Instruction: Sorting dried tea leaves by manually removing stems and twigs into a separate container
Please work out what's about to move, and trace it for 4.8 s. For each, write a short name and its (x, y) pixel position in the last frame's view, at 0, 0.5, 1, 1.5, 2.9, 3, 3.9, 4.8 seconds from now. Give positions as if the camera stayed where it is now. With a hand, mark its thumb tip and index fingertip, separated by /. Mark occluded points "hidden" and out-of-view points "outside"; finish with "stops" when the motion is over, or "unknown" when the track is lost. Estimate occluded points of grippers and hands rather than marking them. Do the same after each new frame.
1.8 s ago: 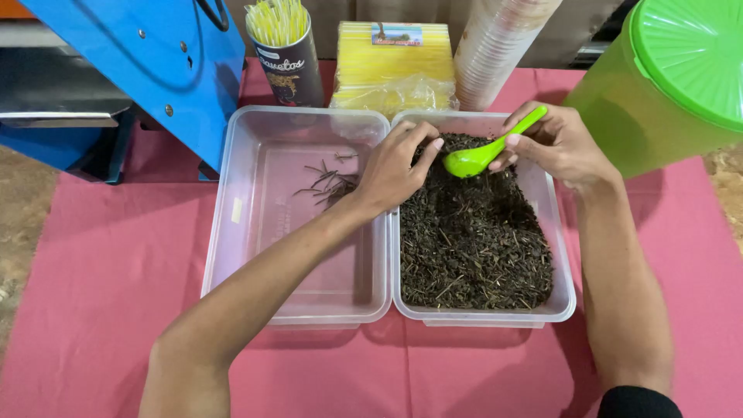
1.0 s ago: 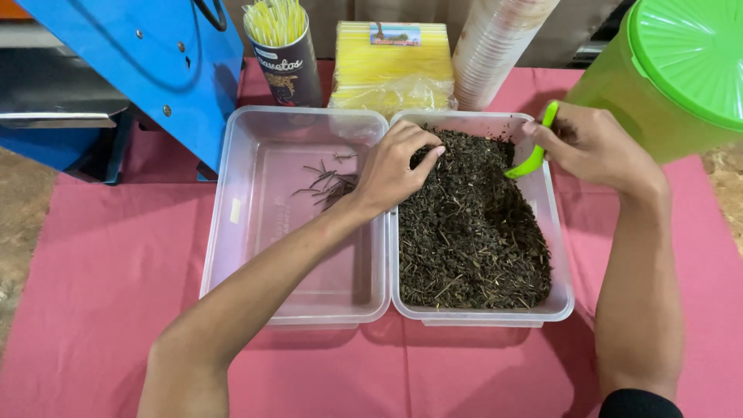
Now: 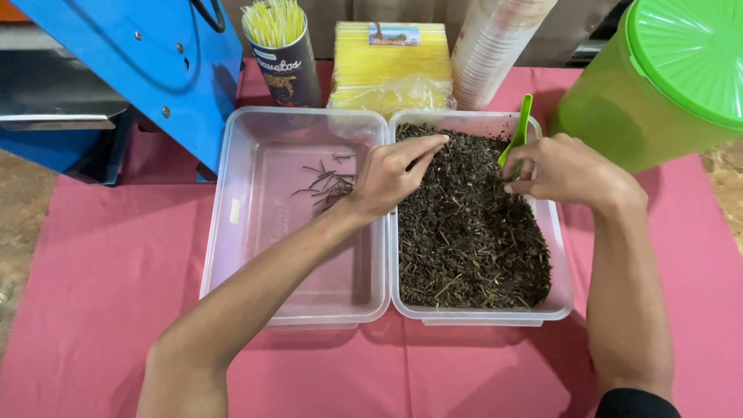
right hand: (513, 191)/(509, 186) (501, 188)/(496, 182) (494, 188)/(490, 178) (468, 204)/(462, 196) (467, 213)/(467, 218) (469, 213)/(467, 218) (464, 180)/(458, 179) (459, 146)/(455, 138)

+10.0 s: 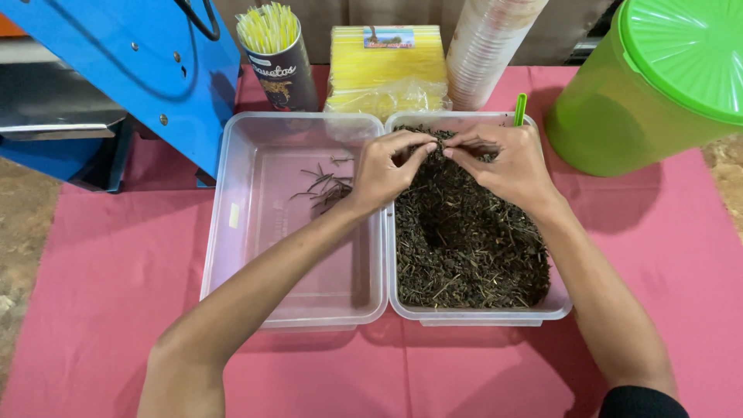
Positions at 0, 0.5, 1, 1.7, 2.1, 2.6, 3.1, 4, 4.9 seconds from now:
thin dried tea stem: (440, 144) (443, 151) (445, 152) (439, 152) (439, 152) (444, 160) (384, 159) hidden hidden
left hand: (432, 144)/(440, 138) (436, 157)/(446, 150) (438, 156)/(446, 150) (432, 157)/(438, 149) (434, 161)/(444, 158) (441, 164)/(451, 163) (384, 163)/(387, 160) (314, 193)/(323, 188) (324, 216)/(331, 187)
right hand: (451, 150)/(448, 144) (449, 156)/(448, 146) (448, 152)/(445, 144) (447, 157)/(441, 150) (448, 153)/(439, 150) (448, 164)/(445, 157) (390, 159)/(386, 152) (338, 188)/(335, 185) (330, 219)/(326, 196)

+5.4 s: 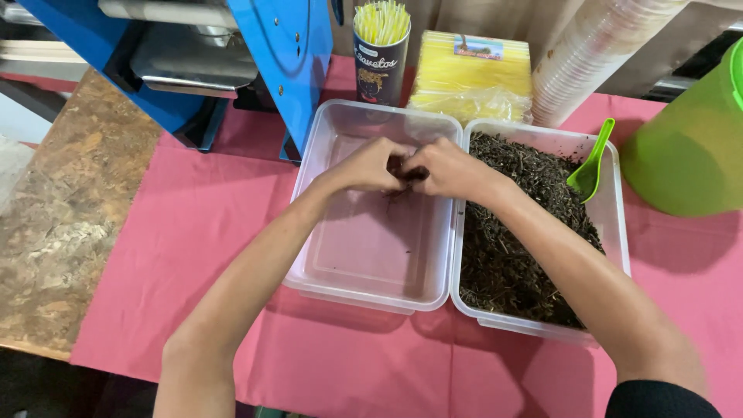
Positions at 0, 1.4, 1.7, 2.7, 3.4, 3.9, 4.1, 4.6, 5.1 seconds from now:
green plastic spoon: (591, 165) (591, 165) (591, 165) (591, 165) (594, 160) (584, 161) (576, 165) (584, 165) (602, 152)
small bunch of tea twigs: (403, 173) (406, 149) (403, 157) (402, 168) stops
left hand: (404, 187)/(404, 178) (376, 92)/(412, 145) (388, 109)/(403, 138) (418, 138)/(432, 133) (514, 173)/(522, 150) (514, 164)/(517, 155) (507, 156)/(510, 151) (506, 156)/(523, 146) (505, 149)/(506, 139)
right hand: (409, 185)/(400, 178) (422, 118)/(409, 126) (420, 128)/(409, 128) (518, 129)/(500, 121) (585, 143)/(599, 160) (576, 164)/(590, 159) (571, 167)/(578, 160) (570, 155)/(589, 171) (608, 157)/(602, 146)

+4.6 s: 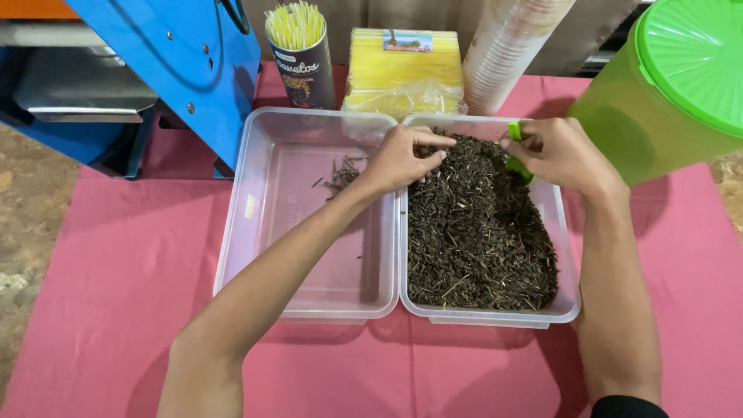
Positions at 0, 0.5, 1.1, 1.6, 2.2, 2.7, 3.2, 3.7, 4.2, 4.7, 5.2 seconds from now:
green plastic spoon: (517, 154) (525, 142) (459, 204) (466, 180) (538, 163) (515, 178) (537, 143) (535, 131) (494, 147) (483, 133) (483, 133)
left hand: (443, 153)/(458, 141) (440, 146)/(440, 136) (438, 148)/(440, 135) (436, 144)/(438, 131) (441, 145)/(440, 137) (442, 147)/(445, 123) (446, 153)/(449, 145) (445, 155)/(451, 145) (443, 157)/(450, 144) (439, 151)/(449, 124) (439, 151)/(450, 125)
right hand: (504, 146)/(523, 159) (532, 146)/(526, 135) (475, 203)/(468, 200) (478, 177)/(471, 188) (545, 165)/(556, 184) (527, 181)/(521, 188) (546, 151)/(543, 144) (547, 129)/(544, 122) (487, 152)/(492, 158) (469, 172)/(470, 158) (497, 159)/(490, 150)

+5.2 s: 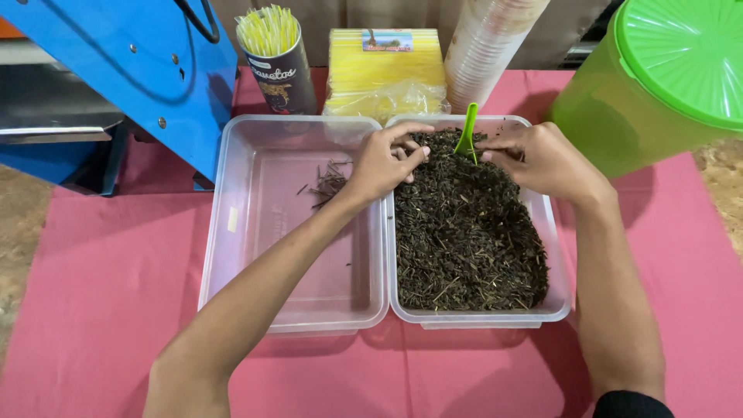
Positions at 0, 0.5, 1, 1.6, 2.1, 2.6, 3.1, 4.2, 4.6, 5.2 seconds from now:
green plastic spoon: (467, 135) (471, 139) (526, 138) (508, 156) (497, 156) (515, 134) (505, 141) (505, 164) (499, 169) (516, 231)
left hand: (424, 153)/(433, 127) (424, 157)/(433, 130) (429, 157)/(435, 133) (428, 157)/(435, 136) (426, 158)/(436, 137) stops
right hand: (482, 160)/(475, 151) (474, 161)/(465, 120) (528, 119)/(552, 146) (504, 146)/(526, 168) (488, 159)/(487, 172) (521, 121)/(520, 120) (502, 138)/(502, 129) (502, 159)/(513, 182) (496, 139)/(500, 161) (506, 217)/(518, 235)

